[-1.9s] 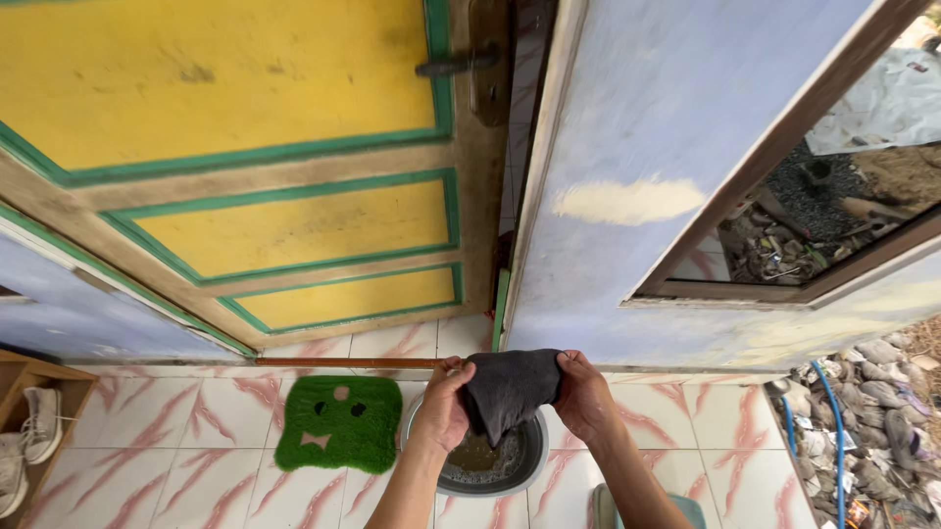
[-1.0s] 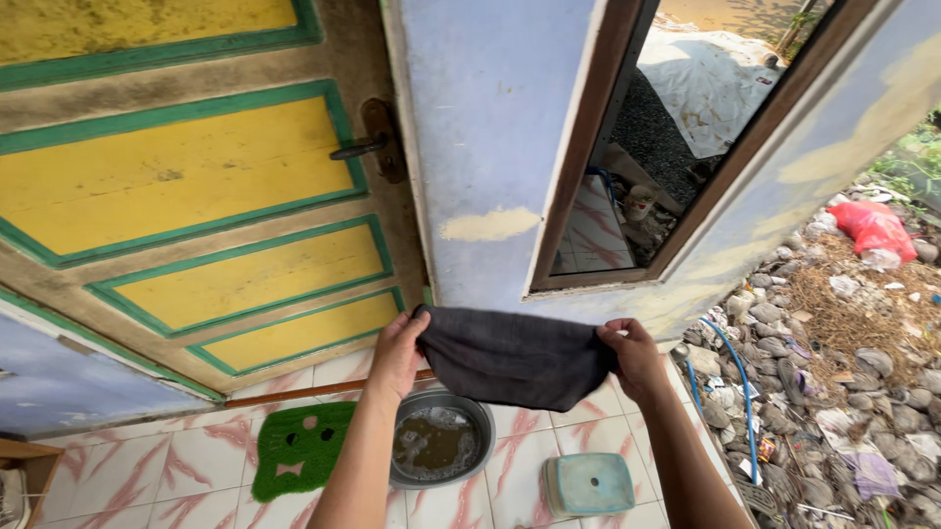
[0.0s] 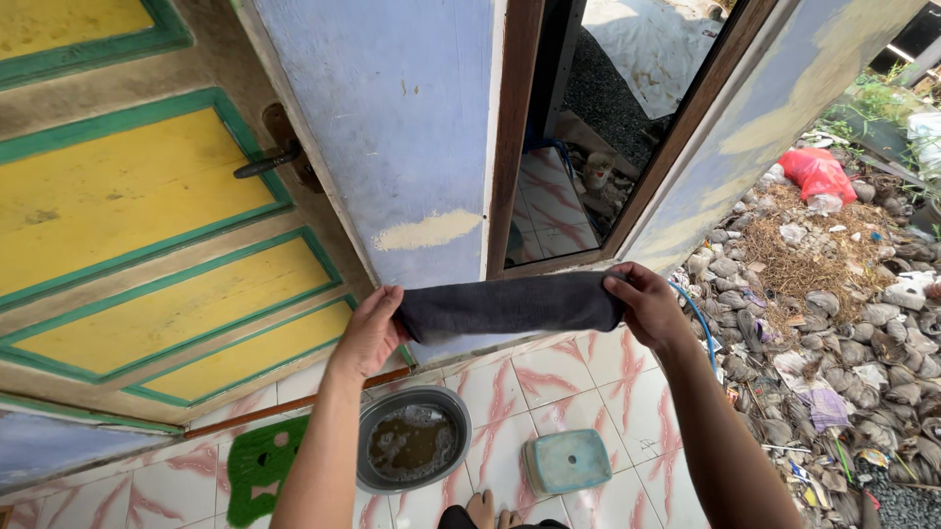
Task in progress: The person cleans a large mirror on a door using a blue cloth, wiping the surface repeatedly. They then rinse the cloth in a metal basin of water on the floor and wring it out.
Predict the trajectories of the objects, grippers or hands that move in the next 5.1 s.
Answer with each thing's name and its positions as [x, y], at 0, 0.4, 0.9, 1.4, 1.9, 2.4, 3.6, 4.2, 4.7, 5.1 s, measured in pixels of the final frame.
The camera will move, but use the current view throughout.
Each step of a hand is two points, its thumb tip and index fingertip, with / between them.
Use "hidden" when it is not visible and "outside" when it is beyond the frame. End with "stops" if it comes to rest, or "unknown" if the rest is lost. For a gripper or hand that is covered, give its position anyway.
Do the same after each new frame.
blue and grey cloth: [509, 309] [510, 318] [524, 313] [543, 307] [608, 253] [664, 187] [573, 134] [584, 54] [573, 29] outside
left hand: [396, 287]/[407, 295] [460, 286]/[467, 287] [484, 305]/[496, 311] [531, 304]/[500, 280] [591, 223]/[582, 226] [668, 124]/[630, 134] [502, 75]/[503, 31] [490, 77]/[504, 39] [496, 49]/[512, 5] outside
right hand: [612, 280]/[609, 275] [541, 278]/[541, 268] [558, 292]/[542, 261] [558, 328]/[569, 280] [630, 254]/[620, 238] [656, 200]/[642, 188] [566, 180]/[543, 145] [556, 133]/[545, 68] [558, 105]/[538, 46] outside

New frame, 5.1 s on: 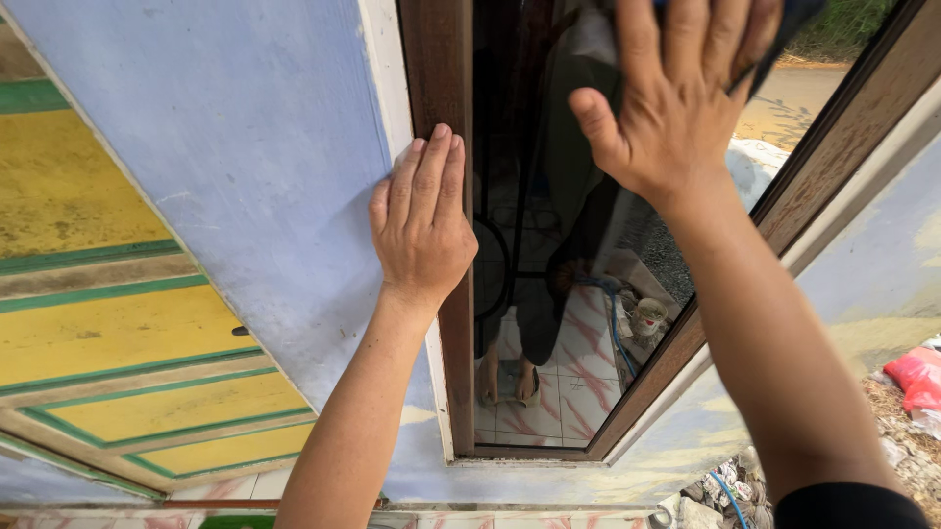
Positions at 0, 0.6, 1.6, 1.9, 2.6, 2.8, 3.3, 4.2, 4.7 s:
blue and grey cloth: [691, 22] [644, 94] [762, 139] [707, 12] outside [578, 85] outside outside outside
left hand: [440, 183]/[454, 138] [438, 176]/[447, 141] [430, 173]/[440, 138] [431, 146]/[446, 139] [456, 106]/[447, 91] [460, 104]/[453, 101] [463, 98]/[454, 105] [455, 32]/outside outside
right hand: [578, 106]/outside [553, 178]/[591, 94] [650, 143]/[769, 120] [551, 62]/outside [600, 54]/outside [502, 203]/[509, 86] [503, 121]/outside [467, 87]/outside outside

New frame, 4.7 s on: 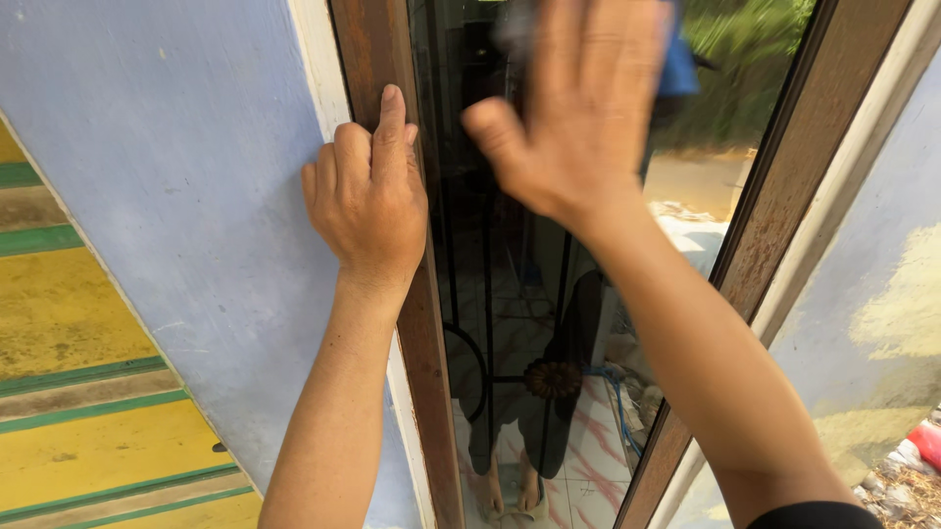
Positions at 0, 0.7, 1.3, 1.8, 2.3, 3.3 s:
blue and grey cloth: [603, 51] [558, 8] outside [789, 7] outside [511, 370]
left hand: [409, 122]/[396, 87] [413, 79]/[388, 40] [394, 86]/[392, 70] [384, 92]/[380, 69] [388, 80]/[369, 20] [480, 398]/[480, 378]
right hand: [485, 113]/outside [440, 94]/outside [524, 3]/outside outside [426, 76]/outside [477, 431]/[472, 368]

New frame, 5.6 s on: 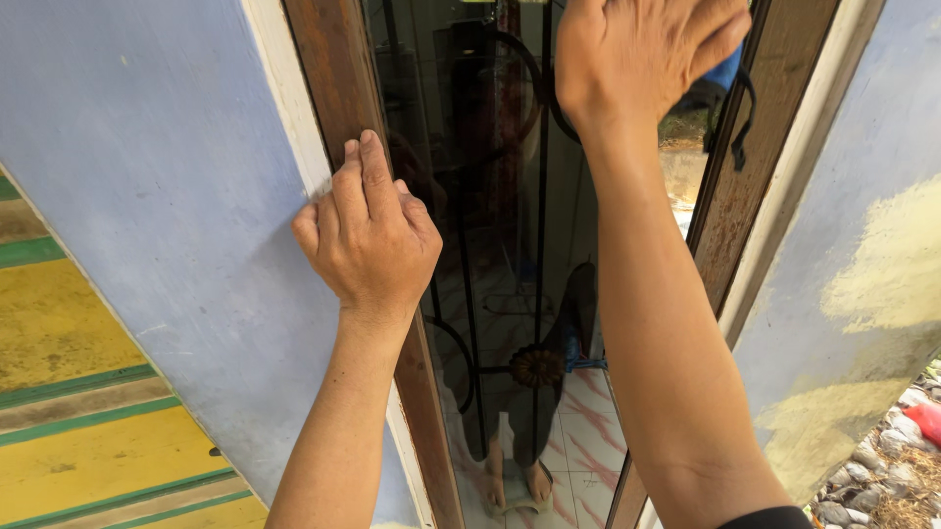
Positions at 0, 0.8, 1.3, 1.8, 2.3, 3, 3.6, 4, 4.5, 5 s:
blue and grey cloth: hidden [624, 364] [637, 301] [708, 86] [621, 65] [574, 402] [635, 286] [611, 420] [626, 368] [595, 466]
left hand: [389, 181]/[365, 134] [417, 299]/[395, 258] [419, 300]/[399, 261] [408, 251]/[380, 202] [401, 249]/[377, 201] [418, 341]/[409, 299] [430, 356]/[421, 319] [427, 361]/[414, 324] [446, 393]/[420, 356] [437, 455]/[423, 416]

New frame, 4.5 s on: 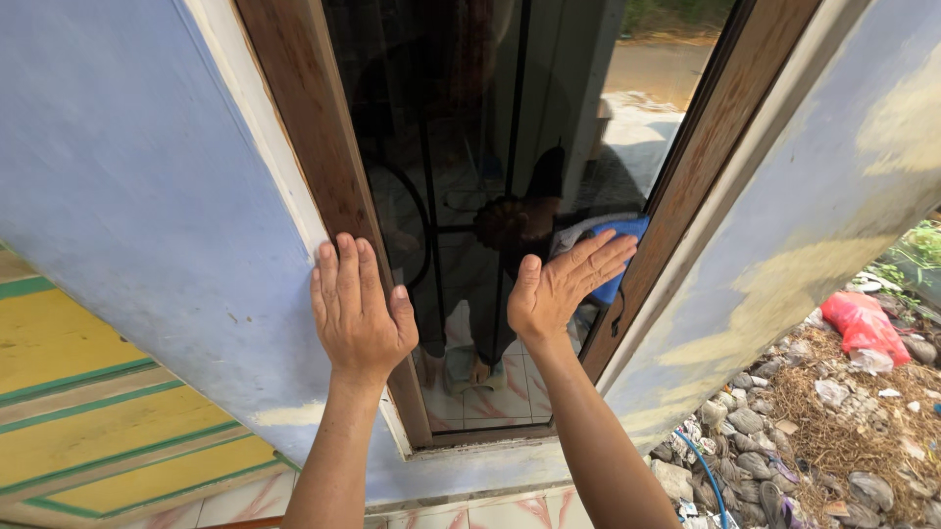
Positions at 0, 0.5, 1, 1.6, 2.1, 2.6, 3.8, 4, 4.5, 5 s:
blue and grey cloth: [606, 253] [560, 366] [557, 336] [518, 410] [528, 389] [588, 285] [515, 410] [514, 414] [538, 383] [489, 412]
left hand: [395, 284]/[361, 240] [388, 359]/[370, 316] [382, 364]/[368, 322] [383, 365]/[369, 327] [386, 366]/[373, 329] [386, 367]/[380, 327] [391, 359]/[382, 327] stops
right hand: [531, 265]/[607, 239] [505, 366]/[569, 355] [504, 343]/[570, 321] [540, 397]/[545, 399] [566, 380]/[558, 361] [538, 286]/[609, 260] [491, 456]/[494, 419] [489, 450]/[490, 417] [530, 383]/[571, 384] [513, 403]/[504, 389]

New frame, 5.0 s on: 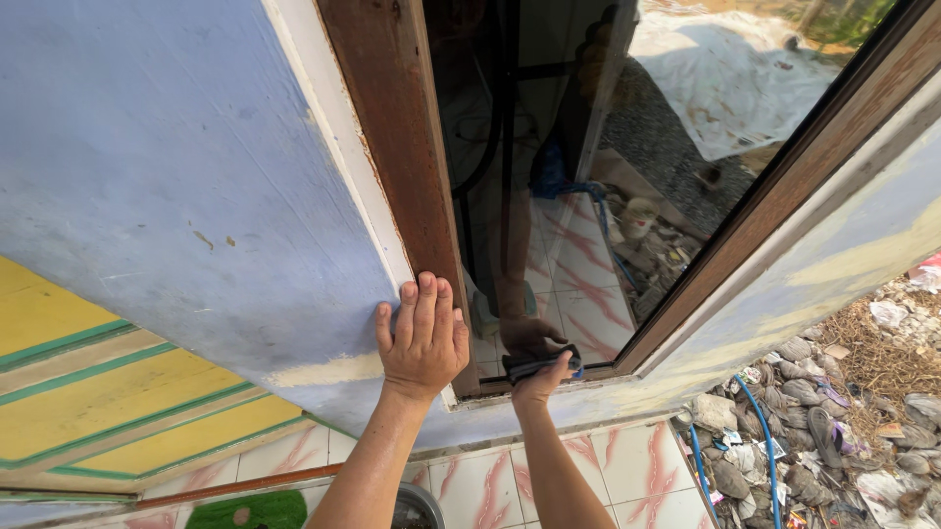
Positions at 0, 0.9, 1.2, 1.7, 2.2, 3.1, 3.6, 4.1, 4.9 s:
blue and grey cloth: [541, 364] [600, 187] [554, 223] [525, 360] [526, 361] [561, 164] outside hidden hidden
left hand: [454, 314]/[439, 277] [447, 318]/[455, 279] [447, 318]/[453, 278] [444, 311]/[449, 275] [447, 315]/[451, 279] [438, 210]/[435, 143] outside outside outside
right hand: [570, 354]/[555, 339] [539, 220]/[620, 162] [486, 296]/[519, 208] [499, 405]/[501, 368] [505, 397]/[498, 369] [502, 255]/[495, 167] outside unknown

